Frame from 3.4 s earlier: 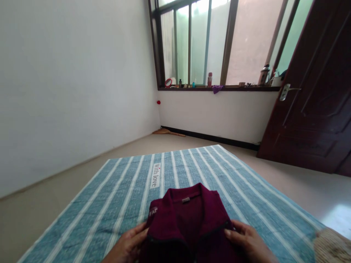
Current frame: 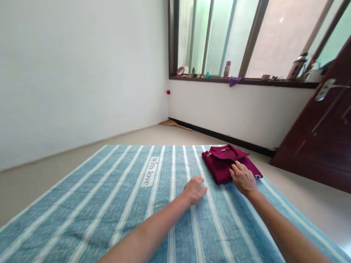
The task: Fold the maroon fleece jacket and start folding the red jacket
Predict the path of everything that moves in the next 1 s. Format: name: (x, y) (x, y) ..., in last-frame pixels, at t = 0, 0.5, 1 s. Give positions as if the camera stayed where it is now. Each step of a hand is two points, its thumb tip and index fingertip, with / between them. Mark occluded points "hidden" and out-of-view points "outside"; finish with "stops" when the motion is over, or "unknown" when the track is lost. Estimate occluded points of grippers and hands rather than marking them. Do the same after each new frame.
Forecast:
left hand: (206, 189)/(207, 185) outside outside
right hand: (231, 169)/(231, 166) (192, 234)/(187, 230) outside

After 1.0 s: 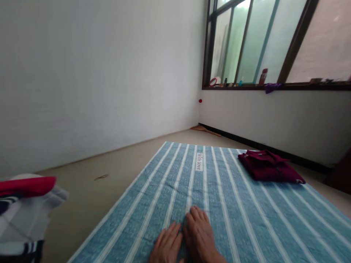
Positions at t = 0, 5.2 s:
right hand: (190, 226)/(186, 219) (212, 213)/(208, 213)

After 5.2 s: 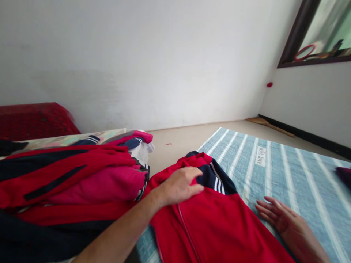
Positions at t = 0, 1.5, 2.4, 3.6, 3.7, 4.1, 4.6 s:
red jacket with navy striped sleeves: hidden (273, 226) (271, 225) (270, 227) (269, 226) (274, 233) (275, 231)
right hand: (274, 202)/(265, 199) (314, 211)/(310, 208) (309, 211)/(308, 207) (305, 209)/(306, 206) (304, 209)/(305, 206) (307, 204)/(304, 205) (317, 199)/(307, 195)

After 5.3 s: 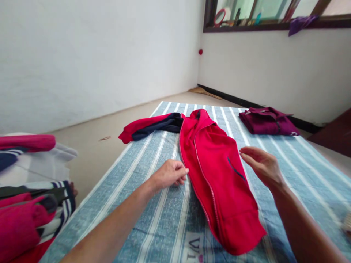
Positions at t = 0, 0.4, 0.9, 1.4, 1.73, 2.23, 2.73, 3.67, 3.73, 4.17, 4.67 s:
red jacket with navy striped sleeves: (214, 168) (211, 167) (210, 153) (210, 152) (209, 153) (208, 154) (209, 157) stops
left hand: (190, 171)/(186, 177) (208, 244)/(216, 237) (229, 220)/(213, 184) (220, 208)/(233, 202) (219, 206)/(232, 202) (201, 196)/(212, 195) (208, 211)/(213, 228) (207, 204)/(210, 209) (207, 204)/(210, 210) (207, 205)/(204, 218) (204, 205)/(205, 219)
right hand: (243, 158)/(244, 152) (238, 224)/(218, 208) (228, 189)/(223, 181) (227, 192)/(221, 183) (234, 200)/(230, 179) (221, 209)/(222, 189) (212, 211)/(214, 197) unknown

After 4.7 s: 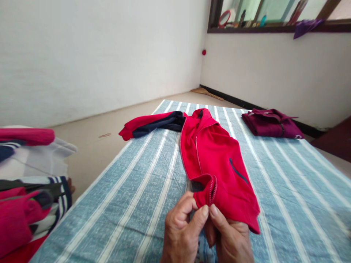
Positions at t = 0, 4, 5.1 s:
red jacket with navy striped sleeves: (213, 158) (208, 158) (185, 152)
right hand: (209, 206)/(215, 236) (237, 173)/(231, 173) (183, 155)/(182, 155)

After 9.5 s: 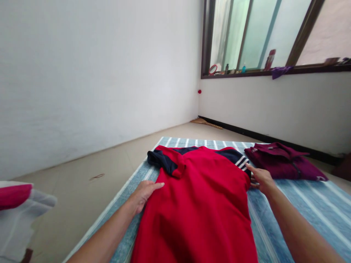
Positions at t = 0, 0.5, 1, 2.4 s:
red jacket with navy striped sleeves: (197, 203) (200, 206) (201, 219) (205, 243)
left hand: (167, 185)/(162, 187) (160, 206)/(158, 203) (155, 233)/(150, 236) outside
right hand: (243, 164)/(247, 169) (243, 150)/(245, 151) (251, 200)/(245, 201) outside

